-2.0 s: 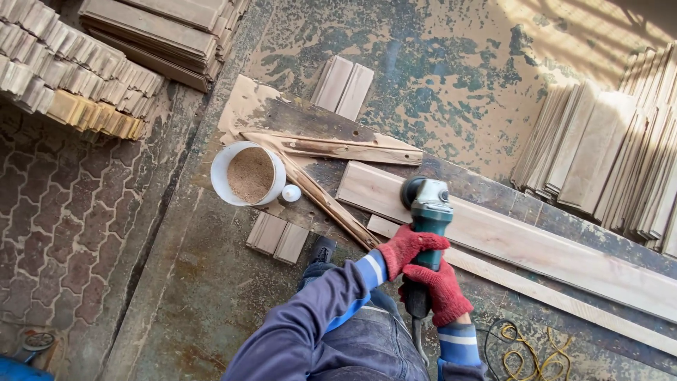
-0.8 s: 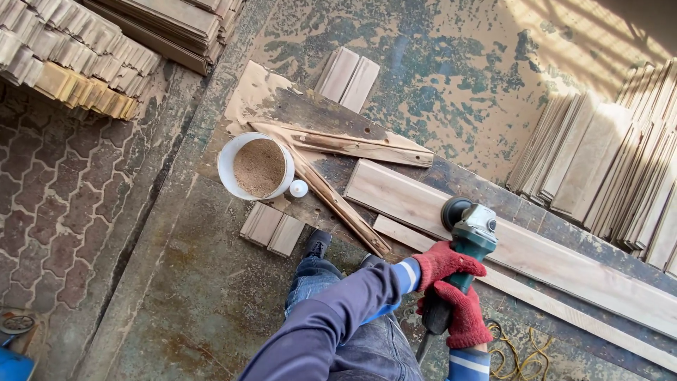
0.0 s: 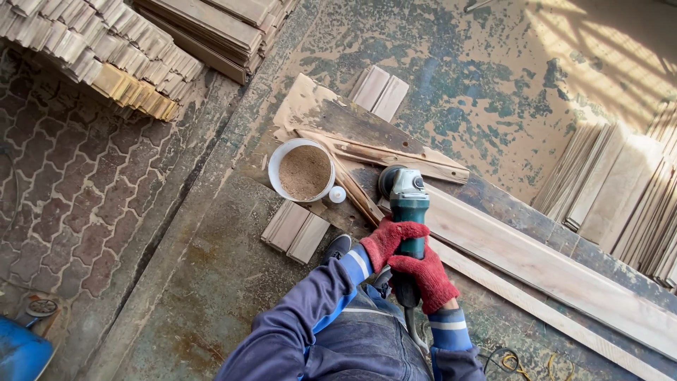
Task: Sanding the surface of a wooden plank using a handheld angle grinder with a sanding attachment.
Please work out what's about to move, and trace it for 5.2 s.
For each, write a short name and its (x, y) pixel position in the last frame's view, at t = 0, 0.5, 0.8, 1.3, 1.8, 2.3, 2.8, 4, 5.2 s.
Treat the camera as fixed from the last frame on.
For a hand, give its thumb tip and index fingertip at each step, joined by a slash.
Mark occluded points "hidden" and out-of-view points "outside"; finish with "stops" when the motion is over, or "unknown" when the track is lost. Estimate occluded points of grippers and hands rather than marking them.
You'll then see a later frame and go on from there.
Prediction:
teal angle grinder with sanding disc: (408, 217) (412, 219) (453, 241) (497, 276) (439, 249) (461, 241) (443, 233) (482, 257) (476, 263)
left hand: (425, 225)/(419, 223) (425, 236)/(424, 229) (467, 261)/(464, 253) (508, 299)/(503, 289) (451, 270)/(449, 259) (473, 259)/(467, 251) (457, 250)/(454, 243) (493, 278)/(488, 269) (488, 285)/(482, 274)
right hand: (387, 259)/(400, 251) (399, 266)/(404, 252) (431, 283)/(431, 276) (465, 312)/(461, 301) (420, 295)/(421, 283) (438, 283)/(437, 273) (427, 281)/(428, 267) (457, 300)/(453, 290) (450, 305)/(448, 296)

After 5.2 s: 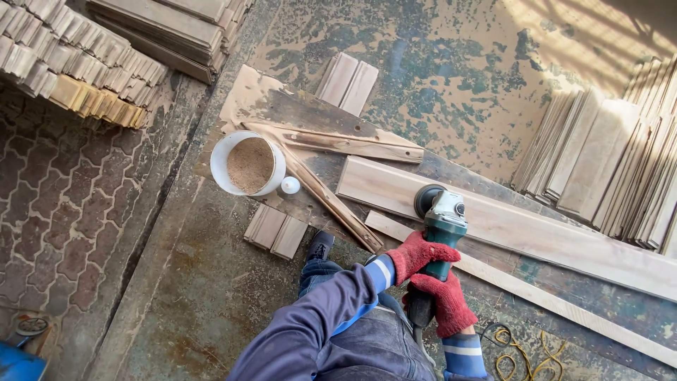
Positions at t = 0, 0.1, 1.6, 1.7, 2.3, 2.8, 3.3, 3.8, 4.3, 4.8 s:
teal angle grinder with sanding disc: (441, 237) (440, 237) (399, 217) (420, 220) (370, 207) (466, 250) (411, 224) (393, 219) (448, 261) (461, 257)
long wide wooden plank: (518, 231) (518, 231) (518, 231) (518, 231) (518, 231) (518, 231) (518, 231) (518, 231) (548, 255) (538, 264)
left hand: (452, 257)/(450, 247) (451, 256)/(449, 244) (414, 234)/(412, 229) (433, 238)/(431, 232) (399, 221)/(383, 214) (478, 267)/(472, 259) (424, 243)/(421, 235) (416, 227)/(403, 224) (461, 288)/(462, 276) (468, 280)/(468, 252)
right hand: (417, 281)/(417, 272) (415, 280)/(415, 271) (387, 267)/(389, 254) (404, 268)/(404, 257) (348, 255)/(364, 243) (438, 288)/(434, 282) (395, 272)/(395, 259) (375, 260)/(385, 254) (545, 256)/(575, 243) (529, 255)/(557, 240)

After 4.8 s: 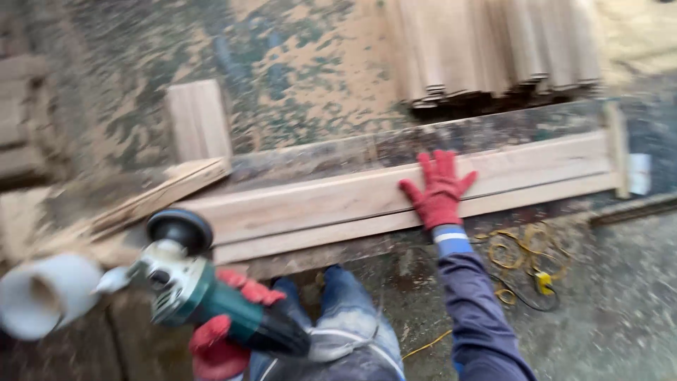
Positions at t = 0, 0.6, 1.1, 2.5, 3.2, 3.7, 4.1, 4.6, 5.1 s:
teal angle grinder with sanding disc: (212, 302) (227, 306) (317, 260) (368, 236) (332, 242) (366, 229) (432, 231) (449, 233) (344, 234)
long wide wooden plank: (407, 193) (393, 185) (393, 185) (393, 185) (393, 185) (393, 185) (386, 195) (414, 180) (403, 181)
left hand: (223, 325)/(235, 281) (248, 327)/(253, 298) (333, 302)/(333, 270) (387, 269)/(380, 246) (355, 269)/(349, 248) (282, 211)/(278, 204) (332, 193)/(322, 183) (219, 211)/(170, 203) (223, 212)/(163, 201)
right hand: (401, 185)/(423, 152) outside/(277, 325) (317, 336)/(329, 304) (359, 308)/(367, 281) (335, 315)/(339, 286) (358, 284)/(362, 263) (414, 278)/(417, 262) (422, 281)/(427, 262) (338, 296)/(345, 265)

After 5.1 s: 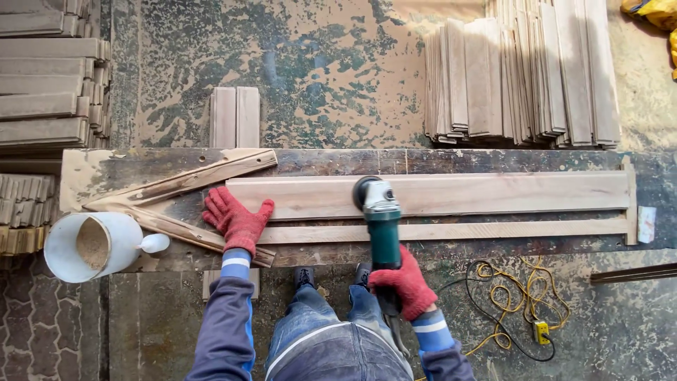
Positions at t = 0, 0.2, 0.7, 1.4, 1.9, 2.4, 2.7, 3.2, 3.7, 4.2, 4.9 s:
teal angle grinder with sanding disc: (383, 228) (382, 222) (431, 220) (413, 228) (358, 229) (464, 222) (510, 219) (393, 209) (364, 209) (473, 214) (317, 216)
left hand: (270, 204)/(220, 188) (273, 209)/(220, 188) (274, 210)/(221, 189) (272, 206)/(220, 185) (272, 208)/(221, 185) (273, 211)/(221, 189) (272, 211)/(219, 188) (271, 210)/(220, 189) (272, 209)/(221, 189) (274, 212)/(222, 189) (254, 203)/(224, 188)
right hand: (374, 281)/(381, 256) (370, 270)/(383, 249) (410, 263)/(421, 246) (391, 271)/(404, 253) (344, 281)/(359, 253) (453, 262)/(454, 247) (494, 257)/(489, 244) (382, 258)/(391, 236) (352, 260)/(364, 234) (455, 252)/(454, 238) (311, 271)/(323, 241)

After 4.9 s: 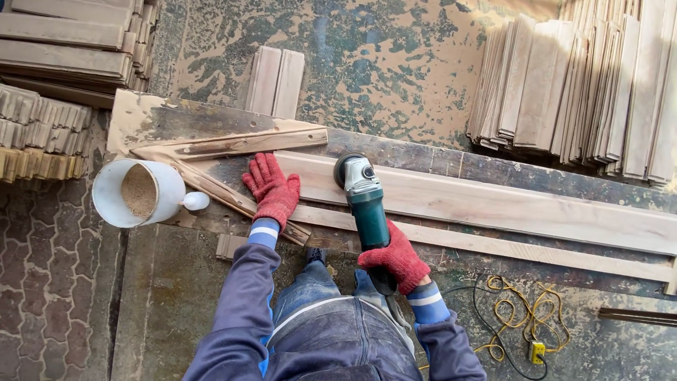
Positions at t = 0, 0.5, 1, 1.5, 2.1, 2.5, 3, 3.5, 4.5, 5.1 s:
teal angle grinder with sanding disc: (366, 207) (535, 240) (480, 250) (365, 226) (490, 254) (390, 224) (432, 238) (368, 219) (504, 249) (392, 226)
right hand: (352, 263)/(366, 233) (504, 274)/(509, 261) (454, 292)/(458, 273) (354, 282)/(364, 246) (457, 293)/(468, 279) (373, 278)/(387, 246) (410, 288)/(418, 263) (349, 273)/(367, 243) (472, 287)/(480, 270) (374, 281)/(390, 246)

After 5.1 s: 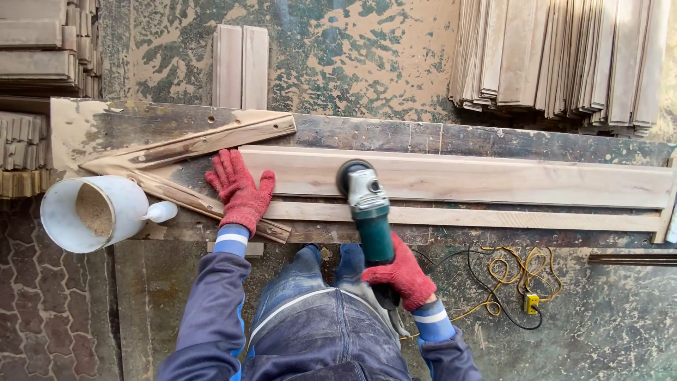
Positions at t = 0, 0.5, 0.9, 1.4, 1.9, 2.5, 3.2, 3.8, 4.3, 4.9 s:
teal angle grinder with sanding disc: (371, 220) (426, 228) (370, 210) (442, 208) (434, 207) (489, 212) (402, 207) (379, 202) (499, 207) (462, 207)
right hand: (357, 282)/(371, 240) (406, 280)/(412, 251) (356, 271)/(370, 233) (415, 255)/(426, 236) (413, 255)/(425, 233) (466, 255)/(465, 239) (381, 260)/(395, 234) (364, 261)/(377, 227) (472, 249)/(476, 235) (440, 252)/(446, 234)

